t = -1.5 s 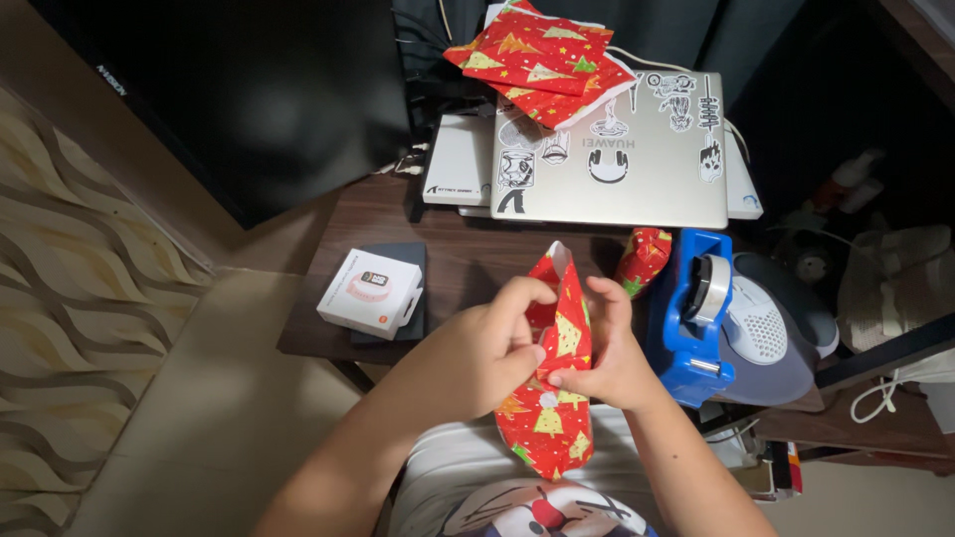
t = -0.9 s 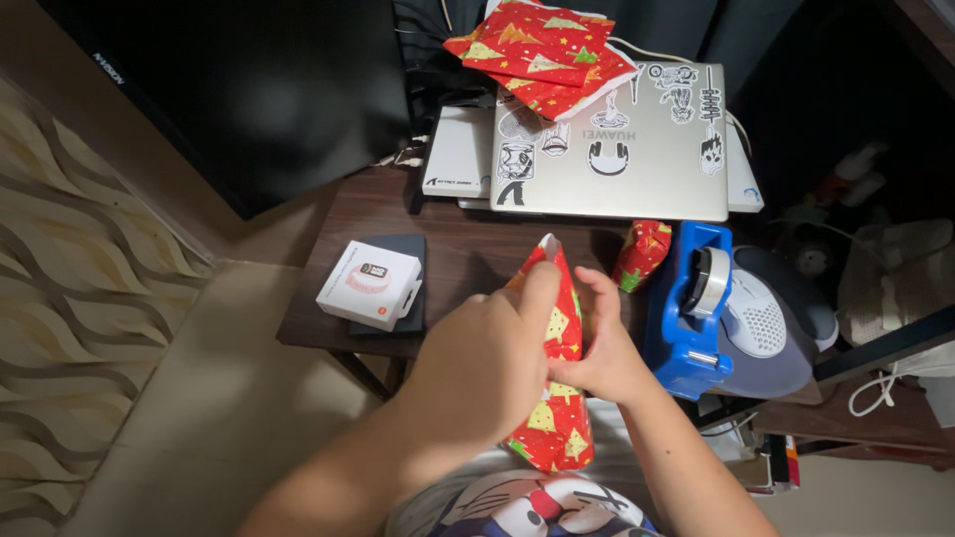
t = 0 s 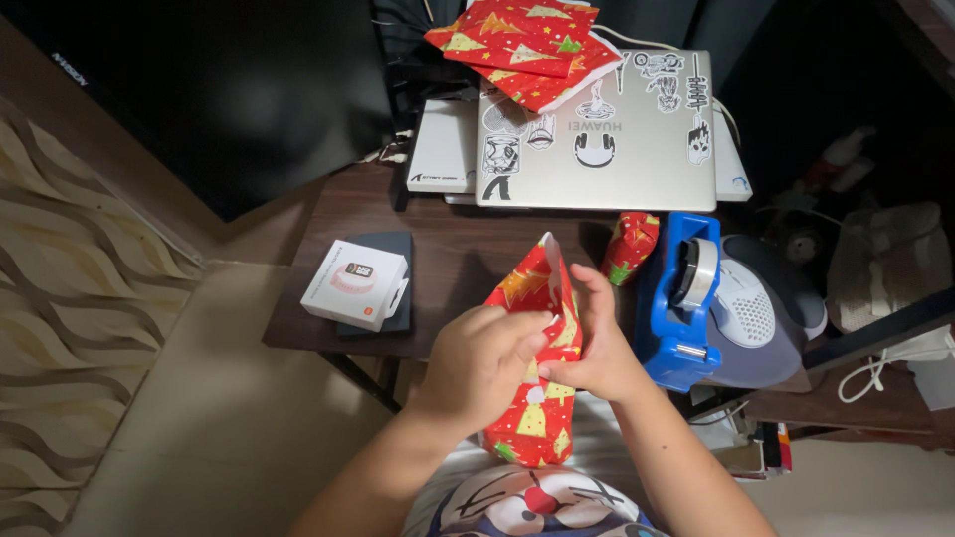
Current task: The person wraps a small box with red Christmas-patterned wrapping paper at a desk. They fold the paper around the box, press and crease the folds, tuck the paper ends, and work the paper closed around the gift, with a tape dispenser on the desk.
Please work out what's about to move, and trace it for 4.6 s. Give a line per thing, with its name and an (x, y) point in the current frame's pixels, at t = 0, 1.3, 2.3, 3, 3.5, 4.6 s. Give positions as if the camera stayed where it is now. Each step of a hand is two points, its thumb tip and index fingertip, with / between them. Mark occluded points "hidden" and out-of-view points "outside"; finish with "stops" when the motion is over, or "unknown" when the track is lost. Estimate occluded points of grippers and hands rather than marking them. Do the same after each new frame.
box wrapped in red Christmas paper: (537, 365) (526, 366) (529, 369) (527, 364) (538, 356) (556, 312)
left hand: (542, 349)/(545, 314) (536, 297)/(525, 296) (538, 288)/(542, 240) (542, 281)/(541, 223) (518, 395)/(515, 329) (551, 368)/(531, 315)
right hand: (542, 371)/(573, 268) (552, 399)/(573, 262) (564, 397)/(576, 257) (560, 380)/(573, 256) (558, 355)/(578, 275) (599, 371)/(597, 307)

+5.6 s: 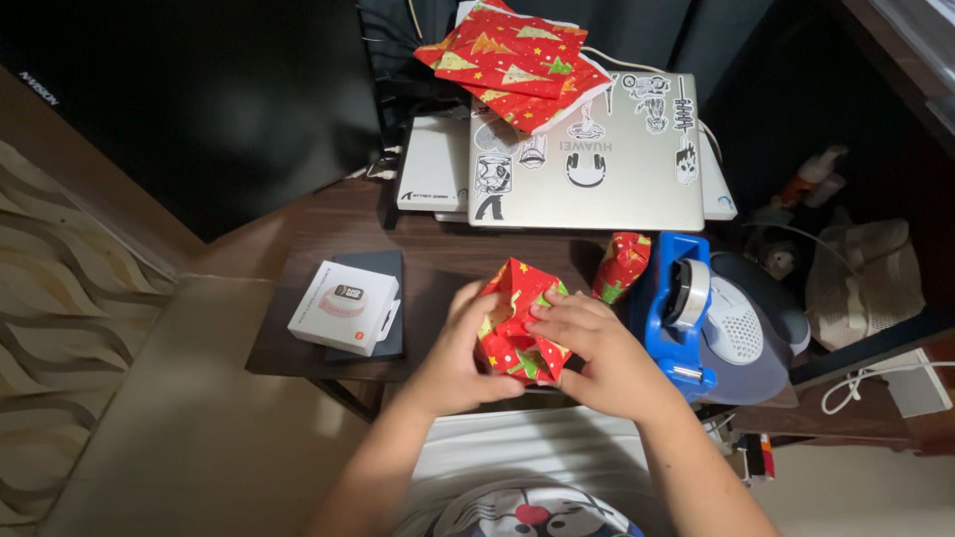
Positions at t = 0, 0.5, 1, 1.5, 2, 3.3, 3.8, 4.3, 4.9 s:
box wrapped in red Christmas paper: (521, 322) (518, 323) (515, 324) (519, 324) (512, 317) (528, 315) (540, 324) (536, 306) (532, 296)
left hand: (515, 372)/(495, 290) (503, 277)/(503, 275) (511, 270)/(493, 238) (519, 272)/(514, 219) (510, 310)/(493, 251) (502, 299)/(490, 272) (510, 297)/(496, 274) (513, 284)/(508, 258) (526, 330)/(531, 320)
right hand: (563, 374)/(530, 329) (554, 397)/(530, 342) (552, 389)/(530, 341) (547, 405)/(527, 340) (557, 301)/(549, 267) (563, 379)/(546, 349) (554, 392)/(564, 399) (581, 353)/(556, 311) (559, 331)/(555, 304)

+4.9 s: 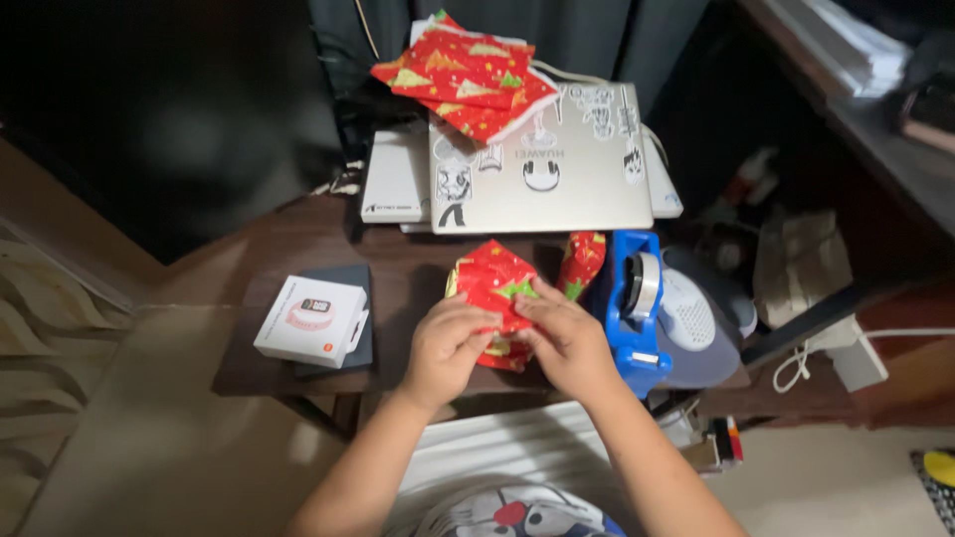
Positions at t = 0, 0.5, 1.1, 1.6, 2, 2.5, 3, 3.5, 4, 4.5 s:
box wrapped in red Christmas paper: (495, 298) (492, 300) (489, 298) (485, 298) (486, 300) (485, 300) (489, 312) (485, 320) (495, 317) (505, 313)
left hand: (491, 330)/(495, 321) (510, 354)/(507, 340) (496, 343)/(485, 294) (461, 328)/(471, 316) (478, 307)/(457, 309) (474, 292)/(451, 237) (475, 290)/(474, 269) (465, 310)/(469, 300) (475, 312)/(493, 298) (513, 328)/(503, 290)
right hand: (523, 331)/(518, 305) (533, 334)/(523, 318) (503, 333)/(511, 312) (489, 359)/(497, 320) (496, 305)/(508, 298) (495, 292)/(520, 229) (497, 276)/(490, 262) (509, 318)/(498, 298) (504, 343)/(498, 320) (538, 307)/(540, 275)

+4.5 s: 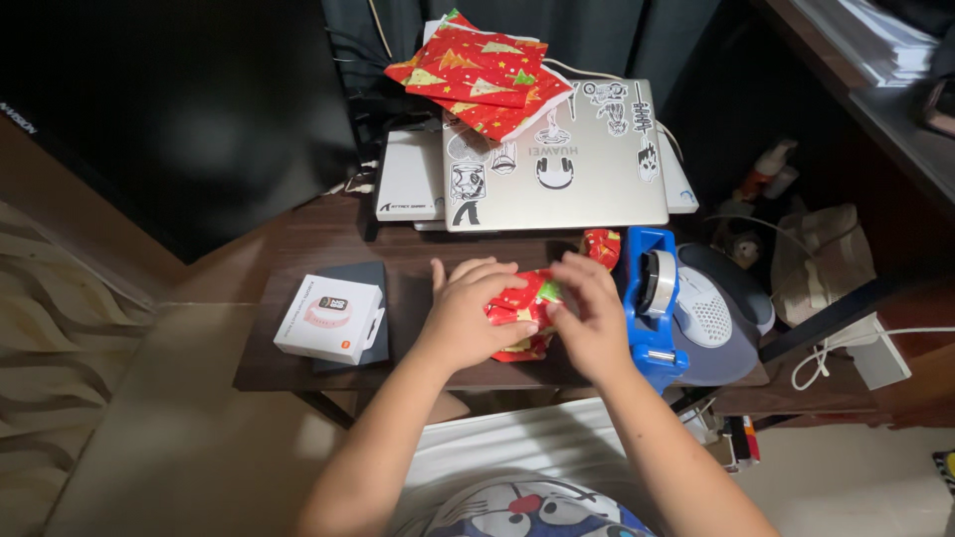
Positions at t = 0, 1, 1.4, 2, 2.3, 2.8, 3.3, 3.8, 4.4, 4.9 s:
piece of clear tape: hidden hidden hidden hidden hidden hidden hidden (668, 372) (591, 423) (533, 321)
left hand: (528, 327)/(517, 289) (523, 295)/(516, 257) (512, 326)/(499, 242) (493, 328)/(507, 304) (508, 348)/(510, 305) (507, 346)/(511, 310) (507, 344)/(511, 309) (507, 342)/(513, 306) (508, 340)/(514, 306) (521, 331)/(517, 310)
right hand: (552, 305)/(554, 273) (533, 276)/(533, 275) (521, 316)/(524, 251) (539, 318)/(523, 292) (530, 346)/(512, 297) (694, 334)/(686, 338) (685, 346)/(679, 339) (691, 371)/(685, 381) (612, 412)/(610, 418) (542, 320)/(551, 302)

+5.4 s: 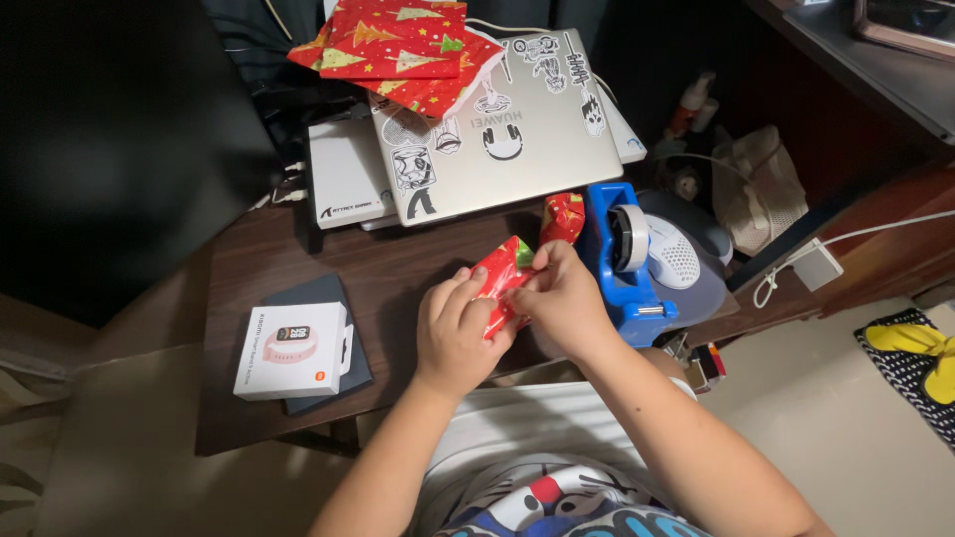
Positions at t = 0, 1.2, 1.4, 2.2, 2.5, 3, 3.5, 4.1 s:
box wrapped in red Christmas paper: (498, 285) (443, 258) (473, 270) (485, 308) (492, 293) (479, 274) (463, 266) (480, 283)
left hand: (503, 319)/(490, 303) (400, 286)/(368, 257) (430, 319)/(404, 287) (501, 336)/(490, 266) (501, 341)/(457, 260) (482, 306)/(432, 243) (478, 309)/(400, 265) (489, 337)/(409, 273)
right hand: (511, 292)/(534, 266) (531, 312)/(565, 264) (514, 334)/(534, 250) (550, 316)/(519, 289) (587, 278)/(563, 265) (512, 286)/(522, 242) (522, 291)/(538, 235) (534, 224)/(518, 168)

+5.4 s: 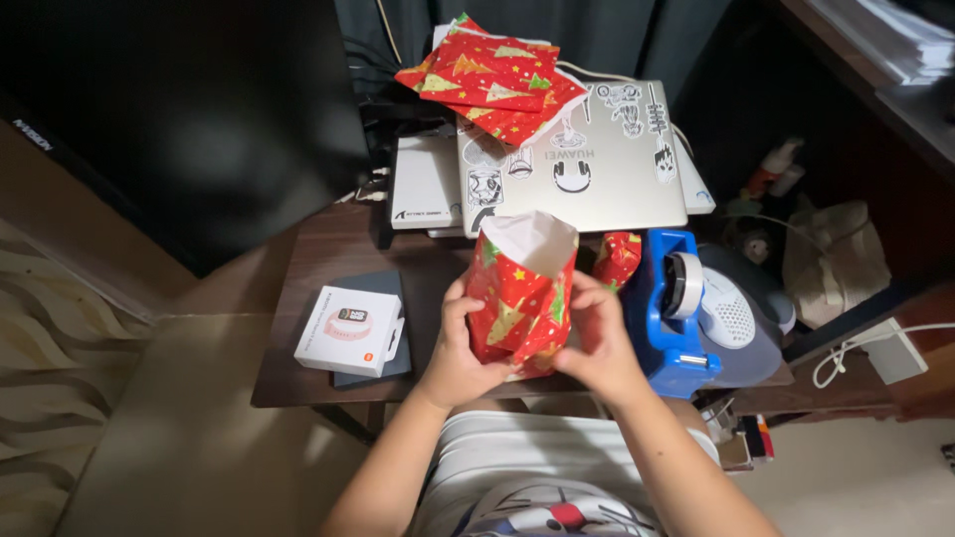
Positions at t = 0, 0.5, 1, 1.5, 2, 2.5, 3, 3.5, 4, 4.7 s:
box wrapped in red Christmas paper: (521, 298) (528, 299) (526, 305) (526, 316) (524, 314) (528, 302) (540, 294) (538, 295) (536, 291) (563, 297)
left hand: (515, 356)/(476, 304) (522, 366)/(477, 308) (517, 344)/(489, 305) (512, 350)/(507, 316) (528, 351)/(532, 323) (521, 351)/(528, 321) (528, 341)/(539, 311) (531, 344)/(541, 308) (532, 346)/(545, 301) (550, 355)/(560, 310)
right hand: (556, 351)/(579, 303) (536, 339)/(560, 259) (547, 341)/(578, 295) (624, 316)/(624, 256) (529, 279)/(535, 266) (561, 236)/(561, 218) (617, 285)/(610, 231) (575, 292)/(557, 243) (579, 318)/(570, 309) (586, 262)/(597, 228)

